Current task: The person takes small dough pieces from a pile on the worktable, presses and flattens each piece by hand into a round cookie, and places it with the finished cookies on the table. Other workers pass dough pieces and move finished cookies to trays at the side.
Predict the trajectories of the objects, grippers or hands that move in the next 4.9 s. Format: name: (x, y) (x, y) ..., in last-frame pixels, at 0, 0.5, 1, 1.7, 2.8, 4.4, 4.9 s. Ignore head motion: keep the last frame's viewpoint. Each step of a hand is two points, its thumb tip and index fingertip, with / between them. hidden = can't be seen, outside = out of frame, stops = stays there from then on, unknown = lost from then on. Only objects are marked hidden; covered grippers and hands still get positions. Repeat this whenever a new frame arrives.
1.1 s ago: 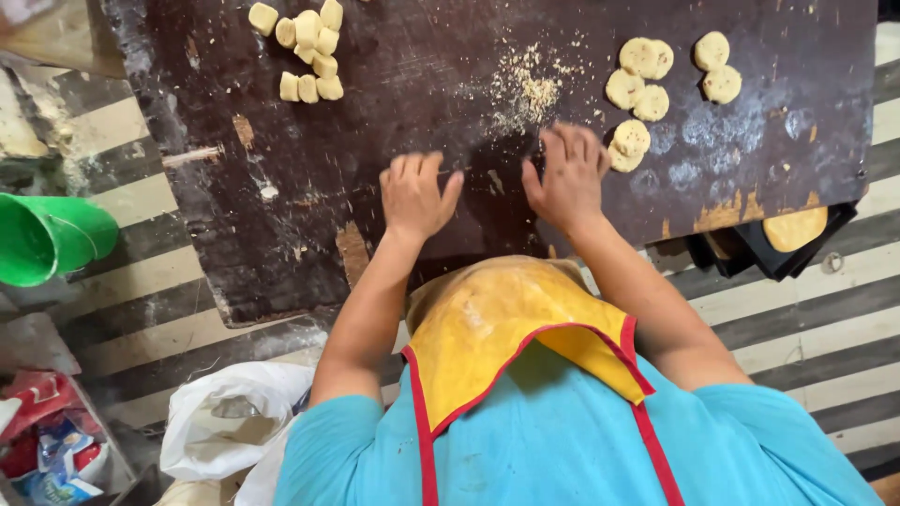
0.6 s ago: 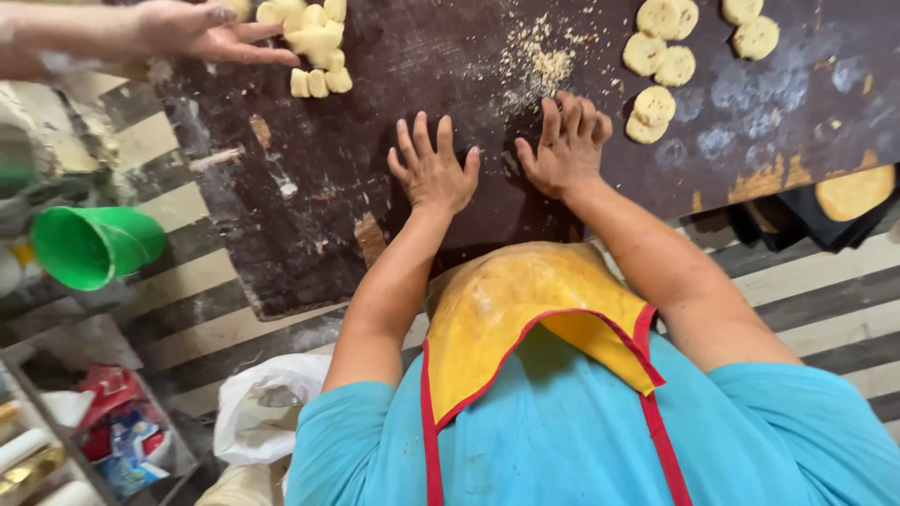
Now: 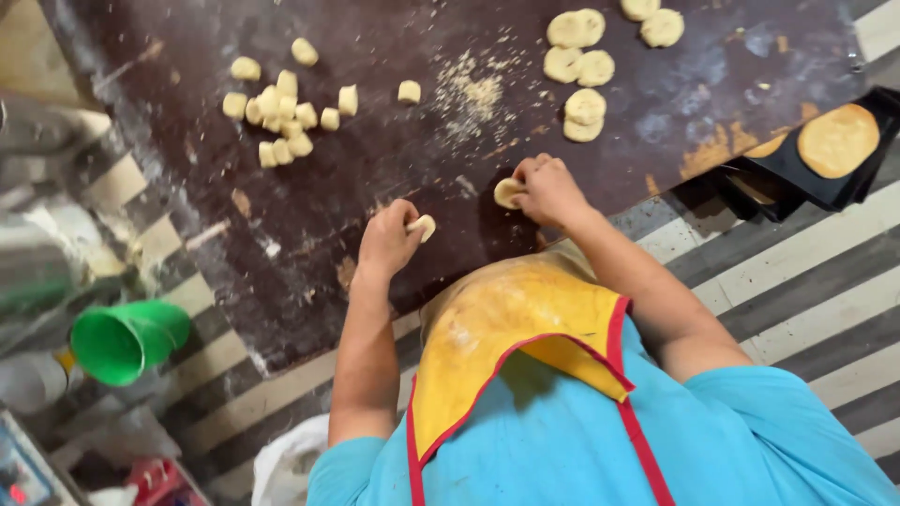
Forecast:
pale dough piece: (423, 226) outside outside stops
pale dough piece: (508, 193) (541, 88) outside stops
pale dough piece: (347, 100) (347, 100) (347, 100) (343, 157) (416, 250) hidden (560, 31)
pale dough piece: (409, 91) (409, 91) (409, 91) (430, 135) hidden (776, 13) (644, 74)
left hand: (423, 225)/(413, 216) outside (505, 151)/(503, 149) (366, 161)/(340, 133) (406, 210)/(378, 199) (519, 27)/(510, 9) (480, 241)/(481, 237)
right hand: (514, 197)/(517, 176) outside (531, 170)/(527, 165) (430, 142)/(427, 125) (457, 235)/(465, 195) (770, 47)/(771, 15) (531, 262)/(523, 252)

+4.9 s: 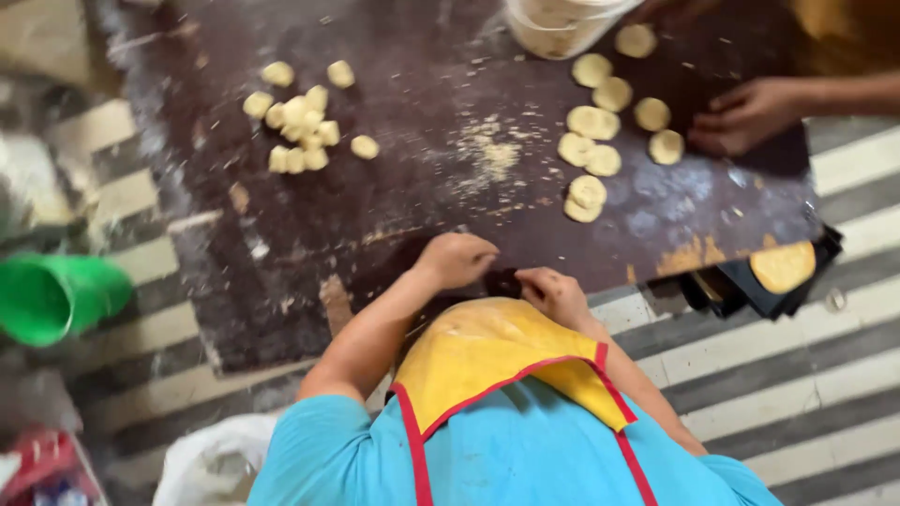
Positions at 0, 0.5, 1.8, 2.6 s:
pale dough piece: (364, 146) (364, 146) (497, 202) hidden
pale dough piece: (328, 134) hidden (460, 210) hidden
left hand: (490, 252)/(491, 249) (330, 139)/(338, 118) (455, 216)/(460, 196) (451, 223)/(416, 184)
right hand: (530, 283)/(525, 272) (382, 173)/(369, 149) (490, 213)/(497, 197) (473, 227)/(491, 189)

